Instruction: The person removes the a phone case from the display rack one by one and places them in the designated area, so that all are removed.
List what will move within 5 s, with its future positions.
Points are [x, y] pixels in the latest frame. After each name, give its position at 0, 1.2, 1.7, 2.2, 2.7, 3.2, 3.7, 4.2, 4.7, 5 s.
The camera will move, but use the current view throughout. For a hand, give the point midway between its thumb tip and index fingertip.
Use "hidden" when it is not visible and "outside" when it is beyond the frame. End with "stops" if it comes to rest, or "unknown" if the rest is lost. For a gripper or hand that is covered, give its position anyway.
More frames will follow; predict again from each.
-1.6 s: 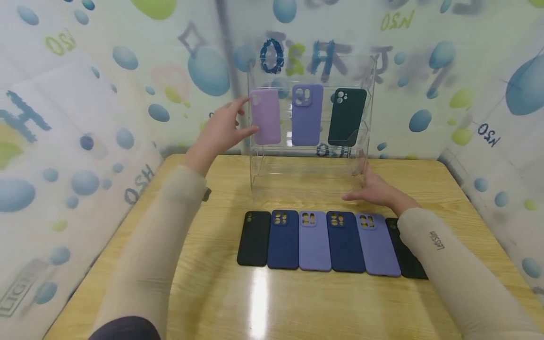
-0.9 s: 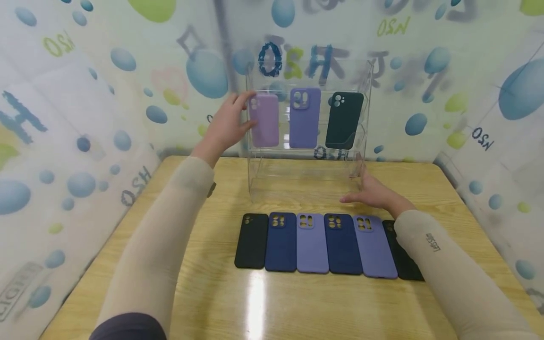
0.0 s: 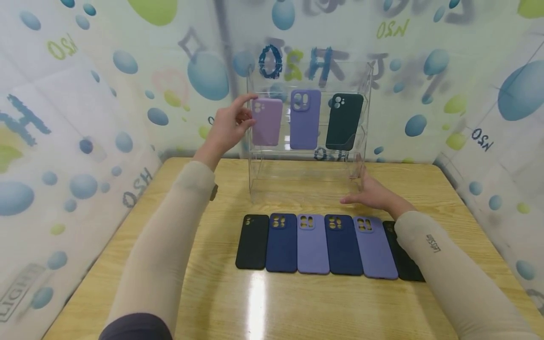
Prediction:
pink phone case: [267, 122] [243, 105] [214, 169] [216, 224] [222, 238] [225, 242] [226, 243] [225, 244] [230, 250] [230, 250]
left hand: [252, 108] [220, 95] [194, 156] [203, 207] [211, 220] [217, 222] [219, 223] [220, 222] [232, 185] [255, 151]

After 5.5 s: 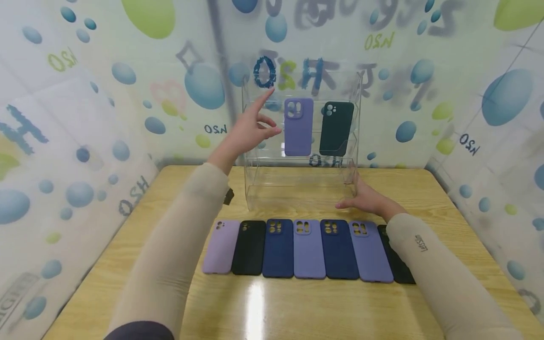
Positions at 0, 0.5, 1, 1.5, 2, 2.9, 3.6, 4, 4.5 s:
lavender purple phone case: [298, 127] [298, 127] [298, 128] [299, 129] [295, 125] [235, 118] [201, 186] [195, 220] [192, 236]
left hand: [273, 110] [284, 112] [284, 115] [284, 119] [278, 116] [212, 112] [181, 174] [181, 204] [179, 219]

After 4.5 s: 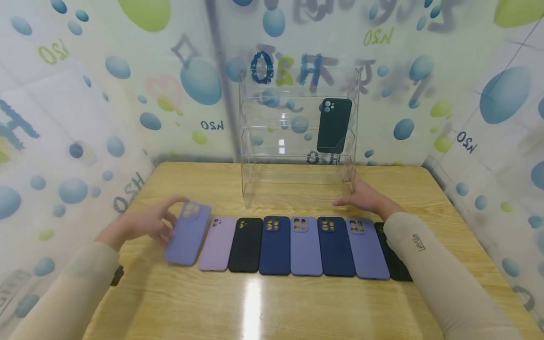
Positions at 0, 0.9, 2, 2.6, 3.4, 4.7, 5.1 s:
left hand: [175, 217] [179, 225] [182, 228] [190, 212] [255, 151] [300, 119] [307, 118]

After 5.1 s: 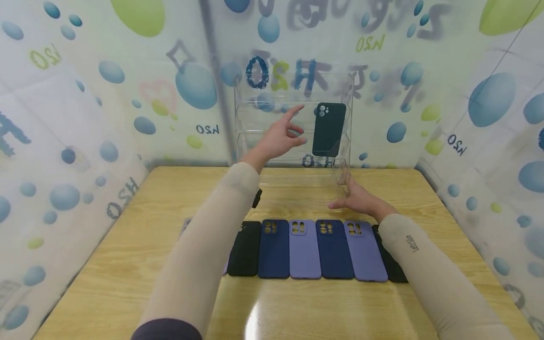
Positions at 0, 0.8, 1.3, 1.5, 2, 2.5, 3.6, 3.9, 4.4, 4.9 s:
dark green phone case: [329, 129] [330, 129] [331, 130] [333, 131] [331, 126] [324, 107] [282, 144] [265, 153] [239, 168] [226, 185]
left hand: [302, 121] [318, 118] [320, 116] [321, 115] [321, 113] [308, 96] [265, 130] [249, 138] [221, 152] [209, 171]

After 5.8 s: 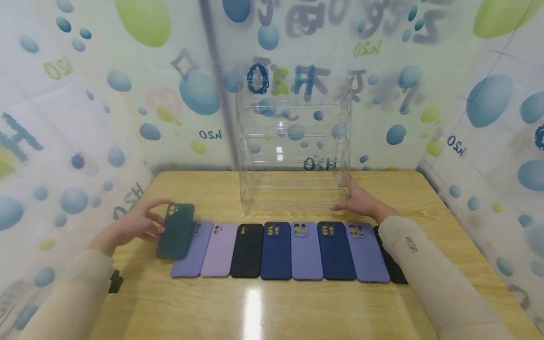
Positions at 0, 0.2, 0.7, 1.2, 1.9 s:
dark green phone case: [175, 231] [165, 239] [164, 246] [163, 250] [164, 250]
left hand: [162, 215] [154, 225] [156, 231] [155, 236] [155, 237]

